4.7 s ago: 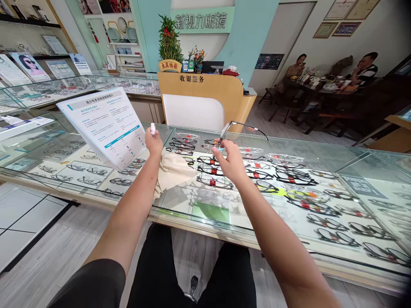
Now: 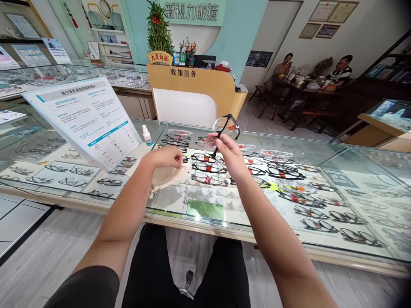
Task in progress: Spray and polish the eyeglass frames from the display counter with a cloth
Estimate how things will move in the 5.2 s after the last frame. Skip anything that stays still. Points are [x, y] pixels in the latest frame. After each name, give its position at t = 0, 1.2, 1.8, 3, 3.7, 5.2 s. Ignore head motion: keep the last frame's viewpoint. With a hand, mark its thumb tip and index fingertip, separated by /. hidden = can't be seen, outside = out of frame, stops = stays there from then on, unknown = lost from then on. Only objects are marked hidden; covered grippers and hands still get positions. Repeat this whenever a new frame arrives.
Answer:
black-framed eyeglasses: [220, 134] [220, 132] [209, 141] [202, 146] [197, 147] [186, 156]
beige cleaning cloth: [167, 175] [170, 154] [186, 160] [188, 162] [196, 144] [191, 160]
left hand: [179, 169]/[177, 166] [164, 115]/[164, 123] [192, 130]/[183, 131] [204, 139]/[196, 147] [194, 133]/[193, 135] [192, 138]/[194, 140]
right hand: [215, 139]/[208, 137] [217, 141]/[206, 138] [205, 147]/[196, 152] [198, 153]/[190, 160] [206, 147]/[200, 154] [193, 166]/[195, 166]

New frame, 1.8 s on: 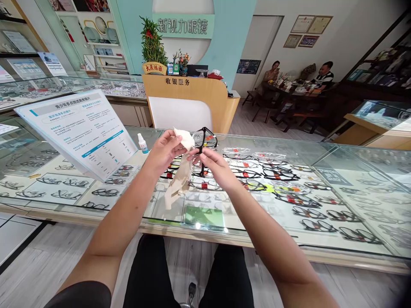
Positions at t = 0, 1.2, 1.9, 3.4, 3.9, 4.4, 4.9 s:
black-framed eyeglasses: [203, 147] [196, 152] [191, 153] [181, 163] [177, 165] stops
beige cleaning cloth: [181, 167] [184, 169] [191, 151] [186, 166] [183, 168] stops
left hand: [186, 137]/[177, 139] [198, 146]/[191, 154] [188, 140]/[187, 142] [185, 146]/[188, 147] [178, 146]/[180, 154] [177, 149]/[179, 156] [177, 151]/[181, 151]
right hand: [198, 154]/[191, 158] [192, 160]/[186, 166] [200, 154]/[195, 161] [188, 173]/[190, 173] [185, 174]/[186, 174] [190, 167]/[192, 174] [191, 166]/[194, 165]

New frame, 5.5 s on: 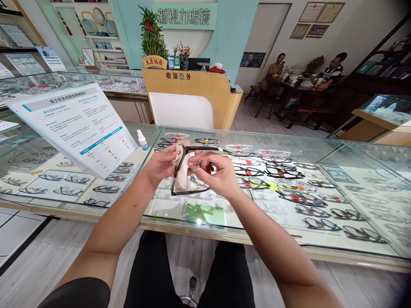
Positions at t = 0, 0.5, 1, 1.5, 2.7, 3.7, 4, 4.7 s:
black-framed eyeglasses: [178, 168] [180, 169] [183, 168] [194, 152] [201, 149] [194, 151] [195, 151] [199, 155]
beige cleaning cloth: [182, 169] [183, 169] [184, 167] [187, 161] [190, 160] [188, 164] stops
left hand: [180, 154]/[179, 155] [183, 156]/[182, 158] [188, 152]/[190, 152] [192, 138]/[191, 139] [200, 150]/[197, 143] [198, 146]/[191, 145] [190, 138]/[186, 146] [199, 150]/[192, 141]
right hand: [192, 166]/[190, 166] [192, 166]/[191, 165] [193, 164]/[195, 163] [190, 158]/[196, 165] [198, 154]/[199, 160] [191, 158]/[197, 167] [193, 156]/[196, 163] [194, 155]/[196, 164]

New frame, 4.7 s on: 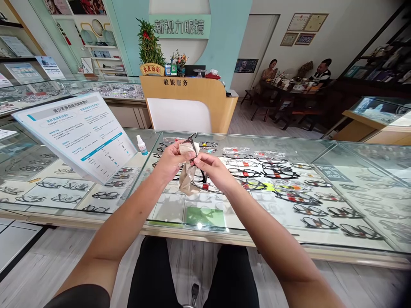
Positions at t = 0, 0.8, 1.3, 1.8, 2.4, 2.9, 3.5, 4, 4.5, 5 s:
left hand: [197, 154]/[190, 145] [199, 156]/[193, 148] [198, 152]/[194, 150] [201, 152]/[192, 150] [200, 149]/[196, 150] [206, 155]/[197, 151] [201, 153]/[190, 152] [205, 155]/[191, 150] [205, 156]/[196, 153] [204, 158]/[196, 156]

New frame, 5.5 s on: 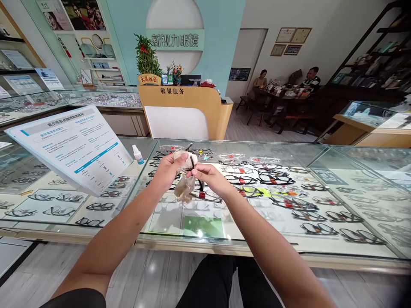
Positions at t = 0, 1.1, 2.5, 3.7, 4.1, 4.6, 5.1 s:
black-framed eyeglasses: [195, 168] [207, 155] [206, 155] stops
beige cleaning cloth: [185, 175] [196, 176] [198, 178] [193, 178] stops
left hand: [188, 154]/[186, 162] [195, 160]/[195, 172] [208, 179]/[201, 174] [200, 164]/[198, 163] [205, 174]/[201, 167] [201, 168]/[201, 166] [196, 163]/[200, 164]
right hand: [191, 171]/[186, 178] [207, 154]/[200, 159] [206, 156]/[197, 159] [200, 159]/[196, 168] [204, 156]/[196, 160] stops

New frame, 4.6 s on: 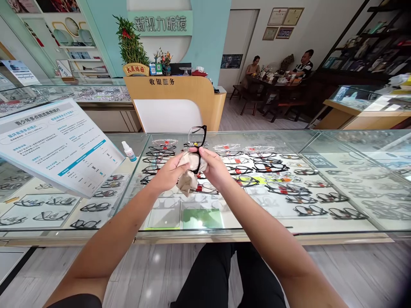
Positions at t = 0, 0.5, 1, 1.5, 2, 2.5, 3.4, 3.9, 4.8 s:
black-framed eyeglasses: [198, 148] [197, 150] [194, 153] [196, 149] [209, 141] [210, 145] [194, 163] [200, 132] [165, 51]
beige cleaning cloth: [187, 172] [186, 173] [185, 173] [187, 172] [175, 166] [154, 184] [160, 192] stops
left hand: [195, 161]/[196, 159] [190, 156]/[194, 157] [194, 157]/[192, 157] [199, 163]/[195, 155] [165, 137]/[173, 143] [167, 150]/[162, 162] [197, 173]/[193, 148] [194, 139]/[175, 113] [156, 79]/[94, 16]
right hand: [199, 148]/[189, 152] [197, 149]/[190, 154] [194, 153]/[190, 165] [197, 149]/[188, 153] [211, 141]/[203, 141] [213, 140]/[205, 151] [203, 161]/[202, 178] [229, 134]/[218, 139] [198, 89]/outside

